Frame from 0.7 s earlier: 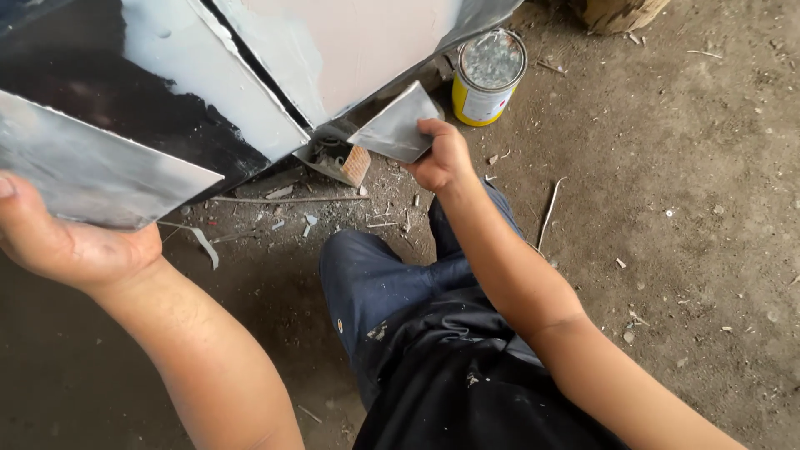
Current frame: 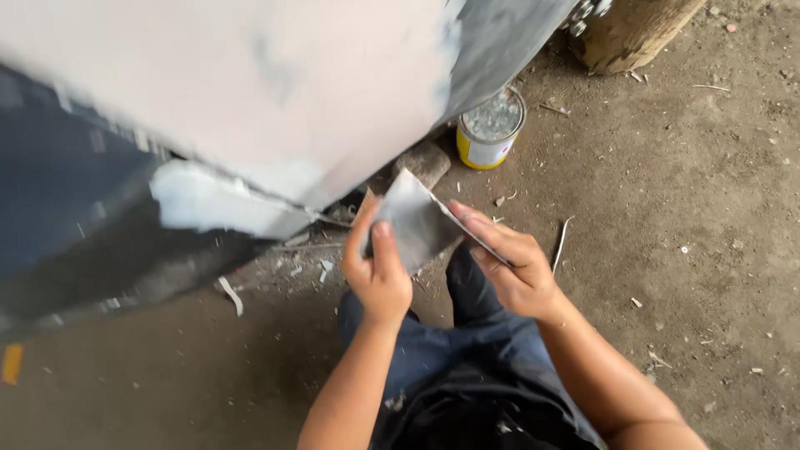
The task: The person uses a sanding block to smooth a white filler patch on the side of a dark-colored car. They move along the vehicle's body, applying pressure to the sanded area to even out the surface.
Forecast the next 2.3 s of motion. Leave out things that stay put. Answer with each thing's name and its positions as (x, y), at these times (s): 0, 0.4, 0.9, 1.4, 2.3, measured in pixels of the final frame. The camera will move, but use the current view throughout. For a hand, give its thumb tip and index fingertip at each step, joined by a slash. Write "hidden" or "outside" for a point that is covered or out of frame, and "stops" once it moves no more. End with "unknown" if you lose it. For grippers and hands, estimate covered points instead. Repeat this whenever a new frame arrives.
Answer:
metal putty scraper blade: (412, 220) (620, 80) hidden hidden hidden
metal putty scraper blade: (471, 234) (651, 125) outside hidden hidden
left hand: (379, 225)/(378, 203) (588, 112)/(587, 77) unknown
right hand: (480, 253)/(467, 218) (652, 206)/(634, 135) (750, 420)/(640, 270) unknown

